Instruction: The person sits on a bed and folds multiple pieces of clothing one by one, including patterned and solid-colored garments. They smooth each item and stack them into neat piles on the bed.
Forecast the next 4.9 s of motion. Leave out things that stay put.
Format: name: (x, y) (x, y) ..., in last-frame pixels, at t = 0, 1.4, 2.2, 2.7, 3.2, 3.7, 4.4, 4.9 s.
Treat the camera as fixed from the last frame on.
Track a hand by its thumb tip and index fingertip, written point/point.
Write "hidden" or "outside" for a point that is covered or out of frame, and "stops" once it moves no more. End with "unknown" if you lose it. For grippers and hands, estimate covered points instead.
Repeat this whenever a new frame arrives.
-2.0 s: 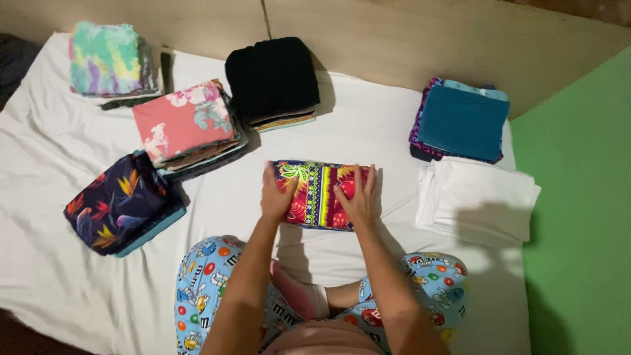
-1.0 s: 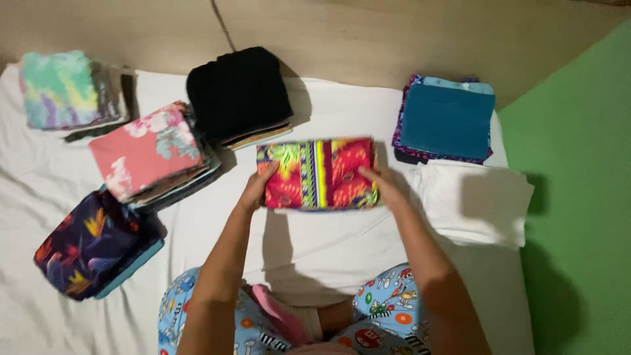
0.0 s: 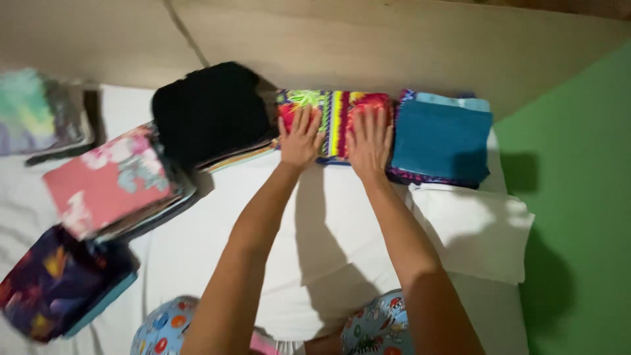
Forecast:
folded navy tropical flower print garment: (61, 282) (60, 294) (121, 299) (307, 260) (314, 265) (308, 270) (309, 262) (311, 268)
folded navy streaked and teal clothes stack: (101, 301) (98, 316) (151, 341) (311, 302) (316, 310) (312, 310) (312, 310) (310, 327)
left hand: (321, 134)/(321, 112) (44, 305)/(25, 308) (83, 322)/(96, 306) (280, 268)/(276, 254) (274, 250)/(271, 247) (301, 260)/(299, 238) (288, 244)/(279, 224) (294, 252)/(287, 244)
right hand: (351, 132)/(360, 112) (65, 291)/(119, 262) (194, 283)/(199, 277) (340, 277)/(346, 270) (352, 263)/(361, 264) (303, 261)/(295, 241) (327, 245)/(325, 229) (331, 251)/(339, 247)

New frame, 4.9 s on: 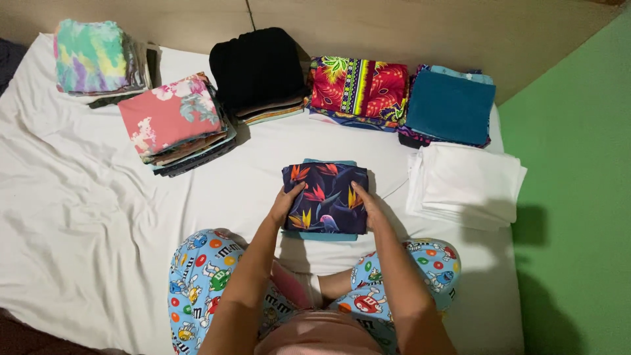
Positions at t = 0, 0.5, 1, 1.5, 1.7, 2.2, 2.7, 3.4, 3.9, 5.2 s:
folded navy tropical flower print garment: (325, 198) (379, 159) (378, 164) (377, 161) (332, 191) (304, 217) (305, 217) (288, 219) stops
folded navy streaked and teal clothes stack: (323, 235) (373, 191) (371, 172) stops
left hand: (312, 181)/(305, 182) (368, 145)/(355, 140) (316, 156)/(326, 163) (312, 172)/(334, 184) (294, 174)/(318, 183) (276, 197)/(271, 205) (270, 201)/(267, 212) (257, 197)/(243, 192) (258, 201)/(254, 202) (282, 212)/(278, 194)
right hand: (344, 182)/(349, 190) (407, 150)/(410, 158) (363, 181)/(350, 165) (368, 171)/(355, 155) (334, 202)/(318, 190) (308, 227)/(310, 207) (324, 205)/(343, 190) (311, 202)/(324, 188) (315, 198)/(325, 191) (289, 212)/(284, 193)

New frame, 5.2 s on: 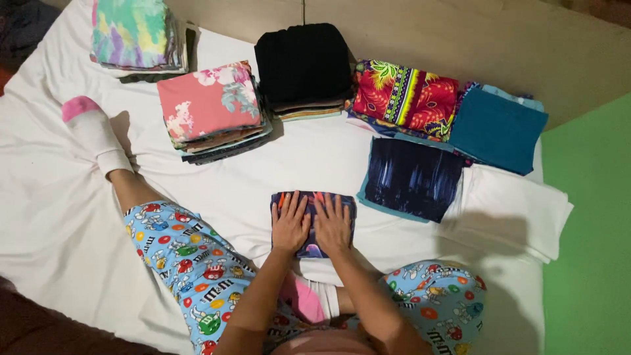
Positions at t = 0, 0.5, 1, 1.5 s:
left hand: (309, 215)/(307, 196) (292, 203)/(285, 185) (296, 211)/(296, 192) (276, 206)/(264, 199)
right hand: (316, 216)/(313, 196) (326, 211)/(328, 191) (316, 214)/(314, 196) (346, 213)/(356, 209)

